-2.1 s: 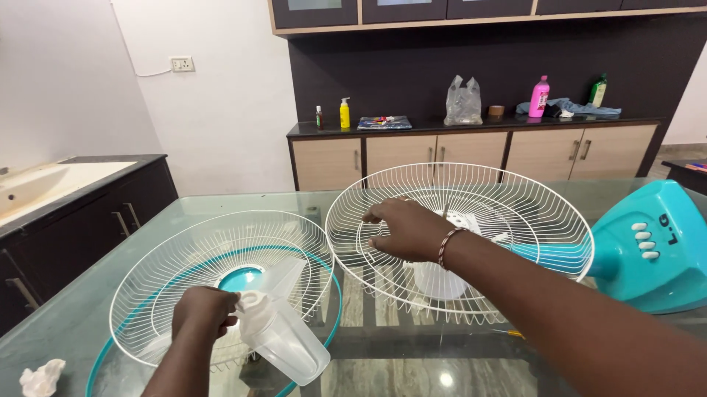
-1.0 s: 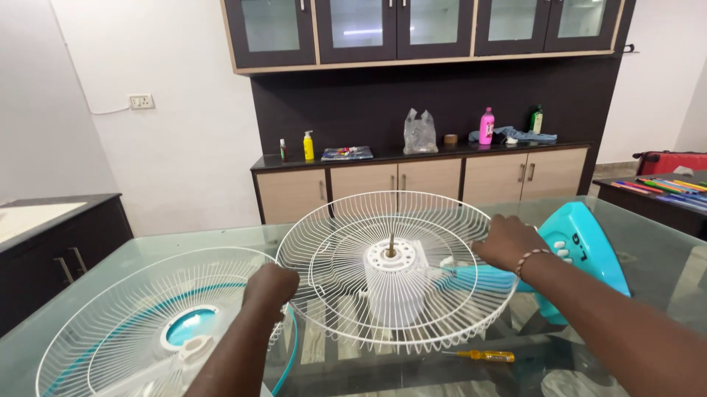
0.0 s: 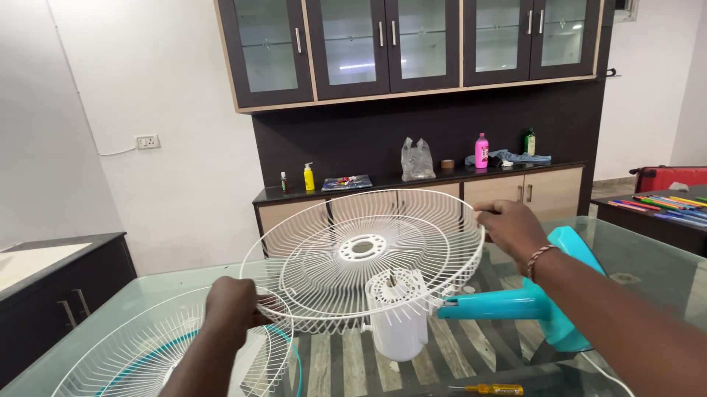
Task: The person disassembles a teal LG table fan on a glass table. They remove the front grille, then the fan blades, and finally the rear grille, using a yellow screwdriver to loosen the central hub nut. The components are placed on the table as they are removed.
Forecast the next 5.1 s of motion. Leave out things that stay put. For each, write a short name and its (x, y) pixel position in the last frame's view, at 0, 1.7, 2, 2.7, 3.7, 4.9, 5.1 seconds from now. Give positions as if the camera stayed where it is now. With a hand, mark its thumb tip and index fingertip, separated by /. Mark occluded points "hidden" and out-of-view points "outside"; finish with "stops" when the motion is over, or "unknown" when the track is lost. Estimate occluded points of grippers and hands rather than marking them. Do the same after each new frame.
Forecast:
white wire rear fan grille: (362, 254) (187, 348) stops
yellow screwdriver: (490, 388) hidden (463, 369) (517, 320) (423, 243) (407, 250) (406, 254)
right hand: (478, 216)/(471, 215) (475, 389)/(468, 376) (472, 375)/(467, 370) (514, 326)/(503, 299) (422, 263)/(421, 248) (406, 268)/(399, 253) (407, 270)/(404, 256)

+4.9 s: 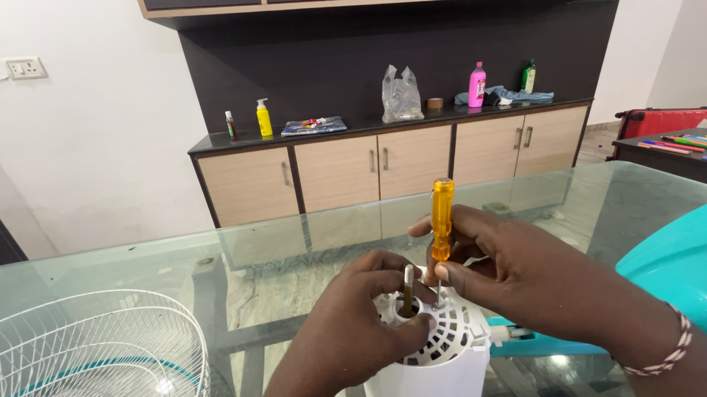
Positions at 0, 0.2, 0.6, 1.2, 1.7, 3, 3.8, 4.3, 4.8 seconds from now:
yellow screwdriver: (442, 234) (435, 241) (437, 215) (442, 223) (436, 235) (403, 229) (416, 227) (414, 210) (429, 229)
left hand: (430, 327)/(430, 306) (429, 326)/(425, 306) (432, 309)/(417, 304) (431, 317)/(425, 297) (432, 321)/(423, 302) (433, 227)/(394, 229) (430, 219)/(408, 226) (423, 199)/(406, 201) (398, 259)/(391, 254)
right hand: (434, 271)/(413, 236) (435, 272)/(422, 240) (428, 255)/(421, 223) (437, 262)/(423, 224) (437, 272)/(424, 241) (417, 265)/(421, 242) (421, 245)/(418, 216) (413, 225)/(417, 142) (413, 260)/(400, 168)

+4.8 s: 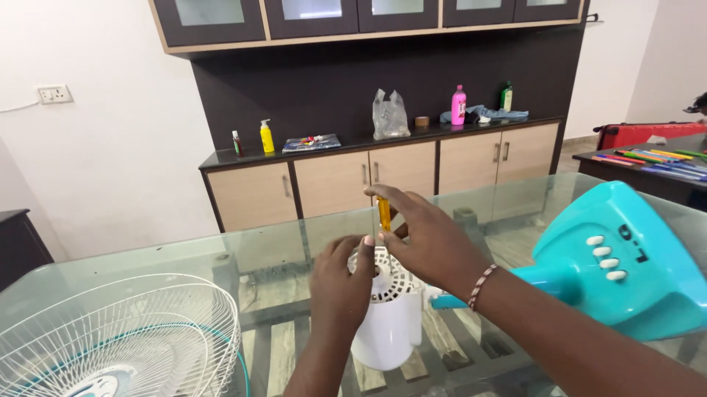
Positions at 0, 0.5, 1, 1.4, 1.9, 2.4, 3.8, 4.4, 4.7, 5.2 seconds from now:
yellow screwdriver: (384, 221) (370, 225) (373, 231) (377, 229) (383, 230) (384, 231) (380, 233) (379, 228) (379, 229) (383, 233)
left hand: (369, 240)/(366, 239) (383, 277)/(370, 256) (380, 286)/(375, 267) (382, 285)/(377, 270) stops
right hand: (375, 238)/(368, 185) (372, 237)/(360, 195) (369, 231)/(361, 201) (372, 233)/(364, 197) (378, 227)/(373, 200) (379, 233)/(371, 200) (378, 232)/(371, 201) (370, 231)/(372, 201) (373, 228)/(377, 193) (375, 222)/(385, 203)

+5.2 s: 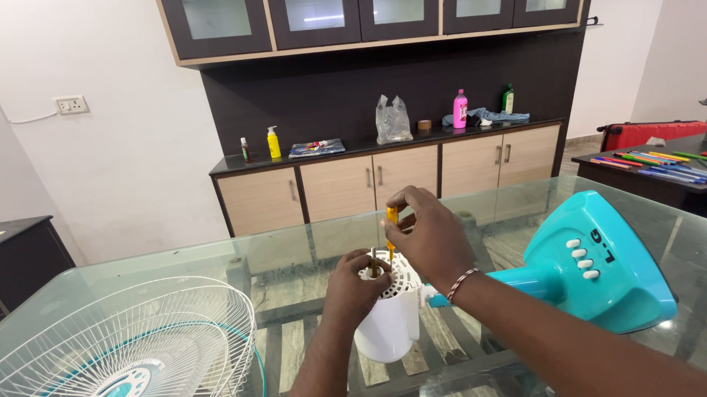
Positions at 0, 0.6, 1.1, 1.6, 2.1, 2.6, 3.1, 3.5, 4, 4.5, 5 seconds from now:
yellow screwdriver: (392, 234) (393, 232) (413, 222) (425, 225) (425, 213) (362, 312) outside outside outside (380, 394) (428, 289)
left hand: (389, 279)/(384, 269) (390, 278)/(385, 266) (389, 281)/(382, 273) (384, 275)/(375, 277) (370, 238)/(361, 242) (275, 303)/(266, 307) (321, 390)/(318, 387) (315, 394)/(312, 389) (302, 390)/(302, 386) (351, 276)/(349, 262) (360, 281)/(364, 265)
right hand: (385, 224)/(393, 207) (389, 225)/(384, 202) (409, 210)/(412, 190) (423, 214)/(429, 195) (430, 200)/(435, 184) (356, 294)/(345, 268) (368, 375)/(357, 363) (367, 381)/(357, 370) (367, 377)/(358, 363) (368, 367)/(358, 354) (434, 274)/(423, 256)

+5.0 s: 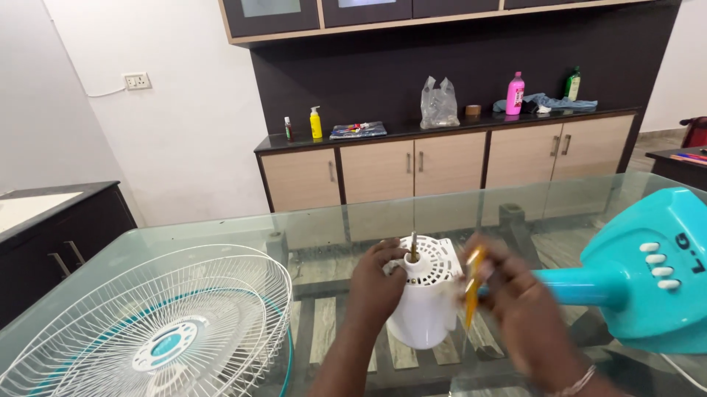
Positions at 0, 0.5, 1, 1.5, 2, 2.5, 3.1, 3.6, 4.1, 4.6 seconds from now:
yellow screwdriver: (473, 287) (419, 239) (417, 243) (416, 243) (418, 241) (413, 245) (408, 244) stops
left hand: (399, 270)/(404, 255) (402, 279)/(409, 257) (406, 278)/(409, 257) (406, 279)/(408, 259) (415, 236)/(411, 229) (418, 249)/(409, 239) (416, 251)/(402, 245) (411, 248)/(402, 245) (407, 241)/(398, 237) (410, 241)/(397, 231)
right hand: (482, 271)/(470, 251) (427, 227)/(418, 203) (423, 231)/(414, 206) (417, 232)/(409, 207) (412, 230)/(415, 205) (405, 228)/(412, 214) (396, 228)/(405, 215) (395, 223)/(405, 213) (398, 223)/(402, 211) (404, 223)/(407, 209)

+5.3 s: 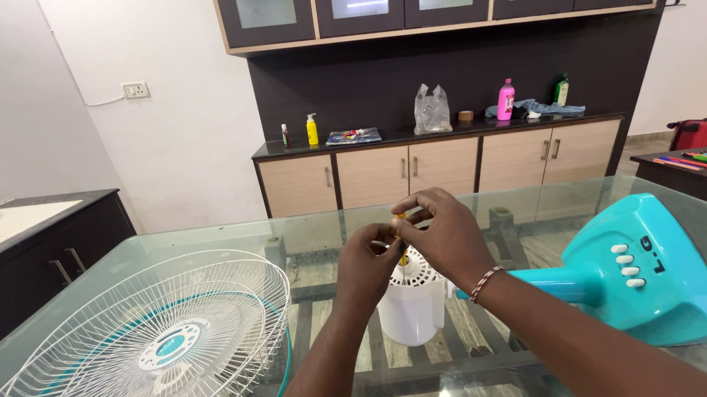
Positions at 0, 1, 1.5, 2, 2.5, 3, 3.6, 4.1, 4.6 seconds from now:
yellow screwdriver: (402, 243) (415, 228) (417, 231) (417, 233) (412, 233) (431, 233) (390, 293) (371, 357) (368, 365)
left hand: (406, 238)/(396, 233) (401, 282)/(390, 280) (393, 278)/(381, 267) (400, 278)/(381, 264) (389, 269)/(380, 261) (395, 273)/(371, 268) (336, 338)/(332, 335) (330, 354)/(329, 353) (329, 352)/(329, 353)
right hand: (396, 222)/(399, 215) (418, 210)/(418, 200) (419, 212)/(419, 205) (420, 215)/(419, 207) (413, 215)/(412, 205) (433, 212)/(439, 194) (398, 275)/(399, 257) (390, 333)/(385, 325) (386, 336)/(382, 328)

